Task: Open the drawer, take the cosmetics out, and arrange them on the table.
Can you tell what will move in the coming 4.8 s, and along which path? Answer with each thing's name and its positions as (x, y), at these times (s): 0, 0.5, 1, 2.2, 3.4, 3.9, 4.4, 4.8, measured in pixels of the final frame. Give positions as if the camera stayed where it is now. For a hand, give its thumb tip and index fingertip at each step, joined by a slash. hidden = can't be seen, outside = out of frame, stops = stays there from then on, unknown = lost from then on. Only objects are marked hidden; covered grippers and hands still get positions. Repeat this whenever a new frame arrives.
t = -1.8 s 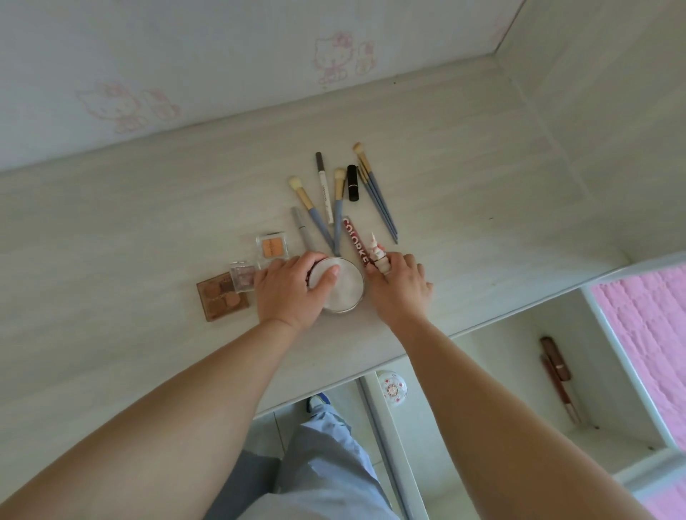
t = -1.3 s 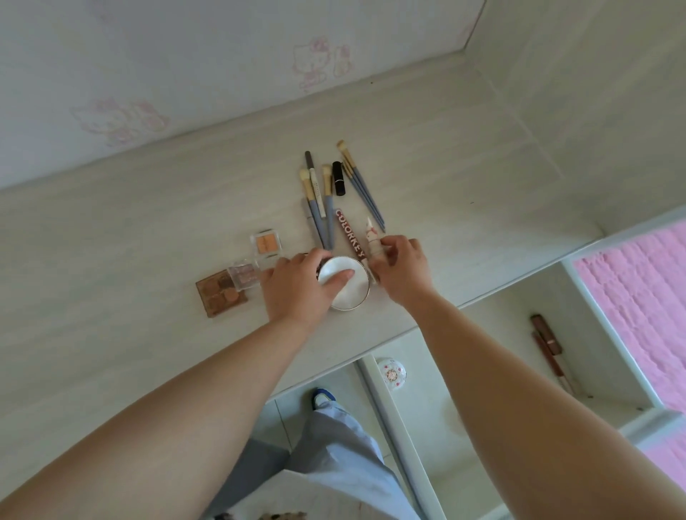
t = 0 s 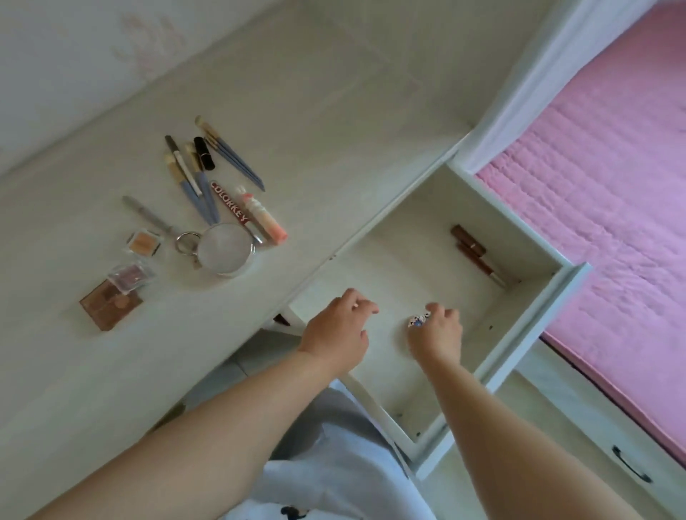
white round floral compact: (340, 318) (354, 314) (367, 310) (458, 268) (264, 225) (59, 245) (68, 240) (74, 234)
rose-gold compact with blue pattern: (419, 321) (419, 327) (421, 316) (442, 297) (328, 228) (140, 215) (132, 210) (133, 212)
brown lipstick tube: (467, 240) (467, 240) (467, 240) (474, 252) (263, 180) (25, 219) (48, 216) (51, 210)
slim red-brown makeup pen: (481, 265) (481, 265) (481, 265) (472, 269) (353, 192) (134, 159) (100, 154) (89, 176)
left hand: (363, 323)/(376, 303) (338, 333)/(353, 314) (371, 320)/(364, 296) (453, 276)/(461, 261) (297, 231)/(284, 202) (81, 232)/(57, 227) (86, 234)/(66, 221) (89, 226)/(70, 217)
right hand: (421, 317)/(429, 303) (412, 333)/(433, 316) (409, 317)/(437, 309) (428, 296)/(455, 283) (292, 213)/(306, 207) (97, 207)/(118, 192) (94, 198)/(108, 188) (99, 196)/(112, 186)

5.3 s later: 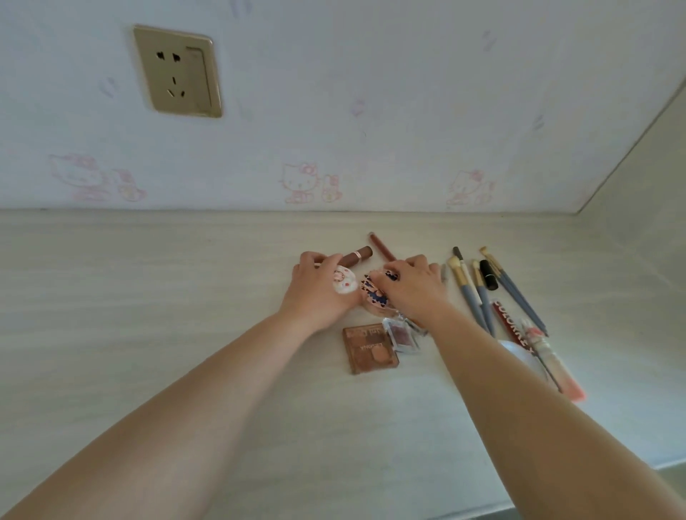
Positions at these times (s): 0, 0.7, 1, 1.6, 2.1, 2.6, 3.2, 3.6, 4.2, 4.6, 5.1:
white round floral compact: (343, 280) (313, 289) (292, 309) (270, 349) (274, 343) (278, 329) (231, 326) (208, 319) (204, 296) (210, 256) (202, 228)
left hand: (365, 289)/(344, 253) (332, 309)/(309, 263) (312, 338)/(288, 273) (276, 365)/(267, 308) (290, 349)/(278, 299) (267, 321)/(259, 290) (217, 312)/(209, 282) (188, 317)/(191, 283) (191, 295)/(174, 264) (202, 270)/(187, 231) (194, 235)/(183, 202)
right hand: (376, 271)/(383, 263) (344, 271)/(330, 276) (313, 273)/(278, 311) (274, 347)/(275, 298) (284, 320)/(269, 297) (301, 303)/(273, 300) (268, 326)/(265, 305) (209, 343)/(244, 296) (193, 310)/(230, 290) (200, 273)/(240, 248) (192, 242)/(231, 223)

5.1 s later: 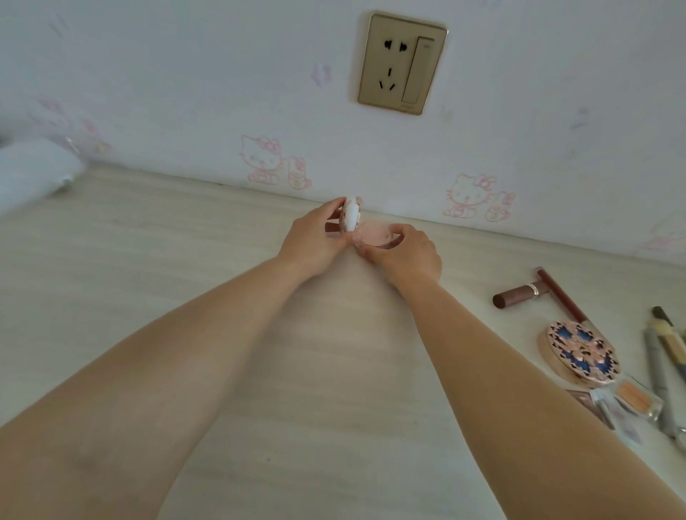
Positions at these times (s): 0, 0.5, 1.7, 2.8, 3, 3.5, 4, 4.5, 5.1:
rose-gold compact with blue pattern: (581, 352) (581, 352) (586, 348) (500, 374) (475, 373) (439, 372) (446, 360) (441, 347) (440, 357)
left hand: (361, 235)/(353, 198) (360, 234)/(336, 194) (605, 386)/(585, 309) (549, 430)/(500, 314) (492, 429)/(488, 315) (471, 376)/(458, 315) (483, 402)/(489, 317) (475, 361)/(451, 299) (444, 327)/(428, 275)
right hand: (354, 241)/(386, 227) (360, 240)/(400, 215) (654, 376)/(627, 341) (508, 350)/(460, 358) (486, 350)/(438, 364) (454, 388)/(449, 315) (465, 321)/(405, 333) (450, 328)/(393, 333) (481, 329)/(443, 347)

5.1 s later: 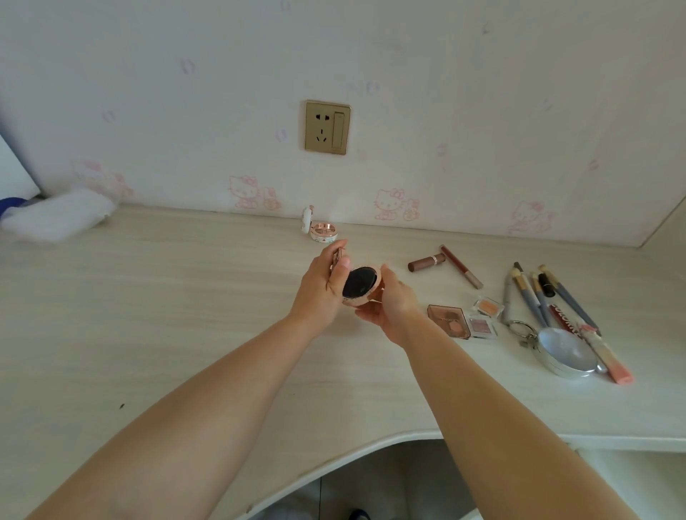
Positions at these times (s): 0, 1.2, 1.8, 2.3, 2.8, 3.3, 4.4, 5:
rose-gold compact with blue pattern: (357, 282) (350, 304) (360, 281) (366, 246) (363, 236) stops
silver round compact with key ring: (566, 352) (566, 352) (566, 352) (566, 352) (566, 352) (566, 352) (542, 340) (559, 345)
left hand: (348, 254)/(347, 239) (341, 294)/(335, 269) (345, 288)/(346, 267) (351, 245)/(352, 236) (350, 238)/(351, 230) (348, 236)/(345, 231) (526, 332)/(530, 315) (568, 357)/(573, 330)
right hand: (381, 267)/(360, 279) (348, 321)/(368, 299) (365, 296)/(373, 283) (380, 256)/(375, 250) (377, 245)/(374, 240) (379, 246)/(377, 233) (566, 348)/(553, 326) (607, 367)/(597, 343)

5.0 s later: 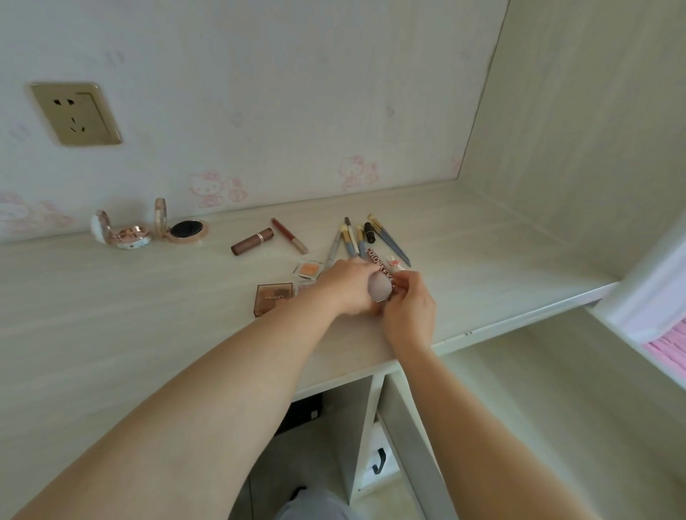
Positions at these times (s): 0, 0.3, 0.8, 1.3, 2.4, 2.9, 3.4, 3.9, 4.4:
silver round compact with key ring: (379, 285) (360, 258) (219, 244) (145, 282) (156, 280) (159, 276) (147, 273) (161, 259) (187, 250)
left hand: (375, 295)/(381, 269) (382, 279)/(359, 234) (240, 260)/(219, 220) (156, 307)/(144, 253) (155, 298)/(139, 245) (148, 279)/(135, 245) (134, 278)/(110, 240) (169, 263)/(138, 227) (194, 251)/(163, 225)
right hand: (401, 294)/(394, 275) (391, 270)/(383, 264) (233, 235)/(203, 268) (149, 268)/(98, 308) (169, 266)/(125, 285) (173, 267)/(129, 284) (187, 269)/(164, 288) (207, 277)/(205, 265) (211, 264)/(211, 257)

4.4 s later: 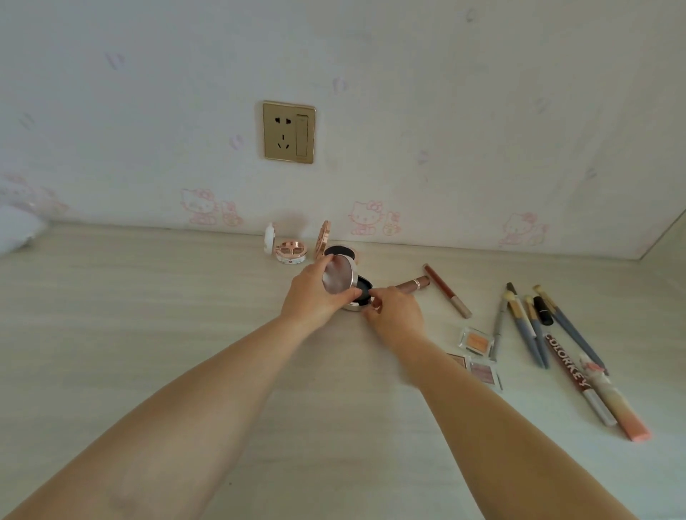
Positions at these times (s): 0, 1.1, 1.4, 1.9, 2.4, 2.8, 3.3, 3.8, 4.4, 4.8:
silver round compact with key ring: (347, 283) (386, 257) (383, 251) (383, 246) (391, 247) stops
brown square eyeshadow palette: (458, 361) (458, 361) (458, 361) (458, 361) (458, 361) (458, 361) (442, 373) (412, 346) (369, 359) (371, 378)
left hand: (361, 290)/(332, 252) (369, 270)/(368, 260) (372, 267)/(371, 246) (373, 269)/(372, 243) (383, 274)/(377, 247) (388, 291)/(386, 268) (448, 394)/(439, 331) (419, 361)/(394, 318) (381, 386)/(374, 326) (365, 403)/(386, 333)
right hand: (369, 304)/(366, 295) (380, 281)/(395, 267) (376, 272)/(390, 256) (376, 266)/(395, 249) (386, 266)/(409, 252) (438, 267)/(434, 247) (474, 347)/(453, 328) (420, 352)/(414, 328) (402, 334)/(367, 348) (365, 361)/(350, 358)

